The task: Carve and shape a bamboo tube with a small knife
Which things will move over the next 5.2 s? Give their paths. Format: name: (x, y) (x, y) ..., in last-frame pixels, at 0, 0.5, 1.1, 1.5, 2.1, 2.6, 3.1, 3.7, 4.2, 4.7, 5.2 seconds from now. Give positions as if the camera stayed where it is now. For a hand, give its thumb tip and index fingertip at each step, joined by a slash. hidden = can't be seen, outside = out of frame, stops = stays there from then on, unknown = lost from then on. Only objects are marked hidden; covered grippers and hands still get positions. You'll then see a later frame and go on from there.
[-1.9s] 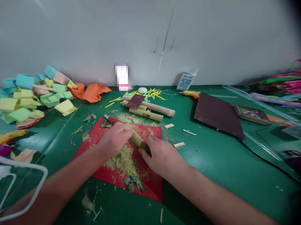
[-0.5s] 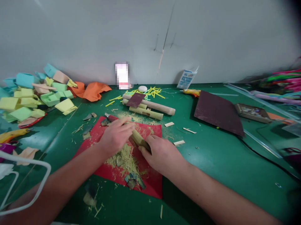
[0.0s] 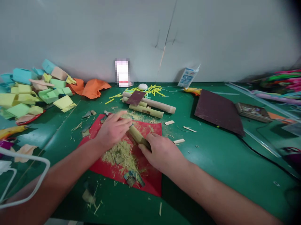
small dark blue folded sandpaper: (132, 125) (132, 127) (131, 125) (136, 133) (135, 132) (139, 138) (134, 128) (130, 123) (135, 129) (131, 126) (133, 128)
left hand: (131, 133)/(138, 130) (130, 129)/(134, 127) (130, 131)/(132, 130) (131, 134)/(135, 130) (133, 135)/(136, 133) (133, 135)/(136, 133) (134, 134)/(135, 134) (129, 126)/(131, 127) (134, 132)/(135, 131) stops

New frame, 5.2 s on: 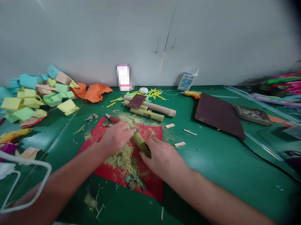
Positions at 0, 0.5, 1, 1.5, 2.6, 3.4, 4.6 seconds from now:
small dark blue folded sandpaper: (135, 131) (141, 140) (136, 132) (136, 131) (134, 128) (131, 126) (130, 125)
left hand: (134, 134)/(136, 134) (136, 137)/(137, 136) (135, 136)/(136, 137) (136, 137)/(136, 137) (135, 136)/(136, 137) (129, 128)/(132, 126) (129, 127)/(132, 126)
right hand: (145, 152)/(147, 150) (146, 151)/(147, 150) (145, 152)/(148, 150) (147, 155)/(150, 153) (146, 156)/(151, 155) (146, 156)/(151, 154) (105, 206)/(99, 175)

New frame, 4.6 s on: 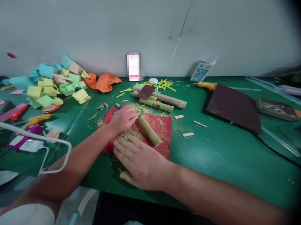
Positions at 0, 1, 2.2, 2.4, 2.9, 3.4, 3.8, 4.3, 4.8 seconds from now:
small dark blue folded sandpaper: (139, 114) (139, 113) (139, 113) (150, 124) (141, 113) (150, 127) (139, 112) (142, 115) (150, 128)
left hand: (138, 116)/(141, 115) (138, 115)/(140, 113) (139, 115)/(140, 115) (147, 125)/(146, 127) (146, 122)/(143, 126) (148, 126)/(146, 128) (145, 122)/(143, 125) (145, 123)/(145, 124) (147, 127)/(148, 128)
right hand: (119, 177)/(113, 154) (146, 142)/(148, 132) (155, 141)/(161, 141) (156, 140)/(162, 142) (155, 142)/(162, 142) (155, 142)/(162, 143) stops

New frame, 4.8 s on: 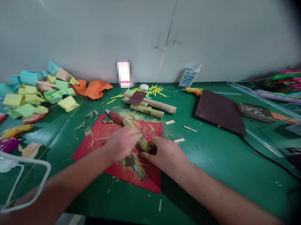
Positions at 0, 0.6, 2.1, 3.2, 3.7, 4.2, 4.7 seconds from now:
small dark blue folded sandpaper: (141, 136) (131, 122) (128, 125) (135, 126) (146, 141) (146, 142) (138, 128)
left hand: (137, 134)/(138, 135) (133, 128)/(133, 129) (129, 126)/(132, 122) (138, 134)/(142, 132) (140, 137)/(145, 136) (142, 139)/(146, 138) (140, 137)/(144, 136)

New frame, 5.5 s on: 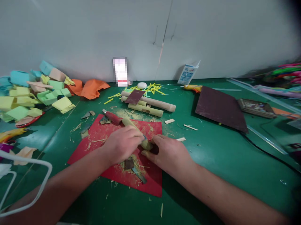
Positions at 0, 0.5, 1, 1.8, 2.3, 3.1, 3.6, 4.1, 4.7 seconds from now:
small dark blue folded sandpaper: (144, 139) (144, 144) (143, 141) (137, 133) (133, 137) (144, 149) (145, 152) stops
left hand: (140, 142)/(144, 141) (138, 138)/(142, 138) (142, 144)/(146, 143) (137, 137)/(142, 134) (135, 137)/(140, 133) (141, 146)/(148, 145) (142, 149)/(149, 146) (140, 146)/(147, 145) (139, 146)/(148, 145)
right hand: (147, 150)/(155, 149) (146, 151)/(154, 150) (147, 151)/(155, 150) (148, 150)/(154, 149) (153, 148)/(151, 148) (151, 146)/(153, 149) stops

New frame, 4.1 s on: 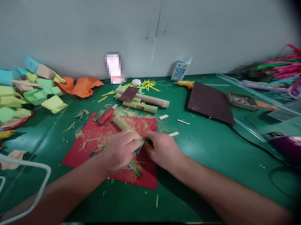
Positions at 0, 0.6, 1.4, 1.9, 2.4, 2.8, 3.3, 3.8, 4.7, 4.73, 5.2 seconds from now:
pale green bamboo tube: (128, 129) (128, 129) (129, 129) (129, 130) (130, 128) (134, 128) (134, 126) (133, 124) (132, 124) stops
small dark blue folded sandpaper: (140, 146) (140, 148) (139, 145) (137, 143) (135, 141) (133, 138) (130, 136) (129, 132) (128, 133) stops
left hand: (135, 142)/(142, 141) (135, 142)/(143, 141) (136, 143)/(144, 141) (136, 144)/(143, 142) (135, 141)/(141, 139) (133, 138)/(139, 132) (134, 136)/(137, 130) (132, 133)/(136, 127) (132, 133)/(137, 128) (132, 133)/(137, 128) (134, 135)/(134, 132)
right hand: (147, 141)/(148, 145) (147, 142)/(148, 145) (147, 142)/(148, 146) (147, 142)/(148, 146) (145, 142)/(149, 145) (145, 141)/(151, 143) (145, 137)/(146, 137) (144, 134)/(140, 127) (140, 139)/(138, 126) (140, 139)/(138, 126) (140, 143)/(137, 129)

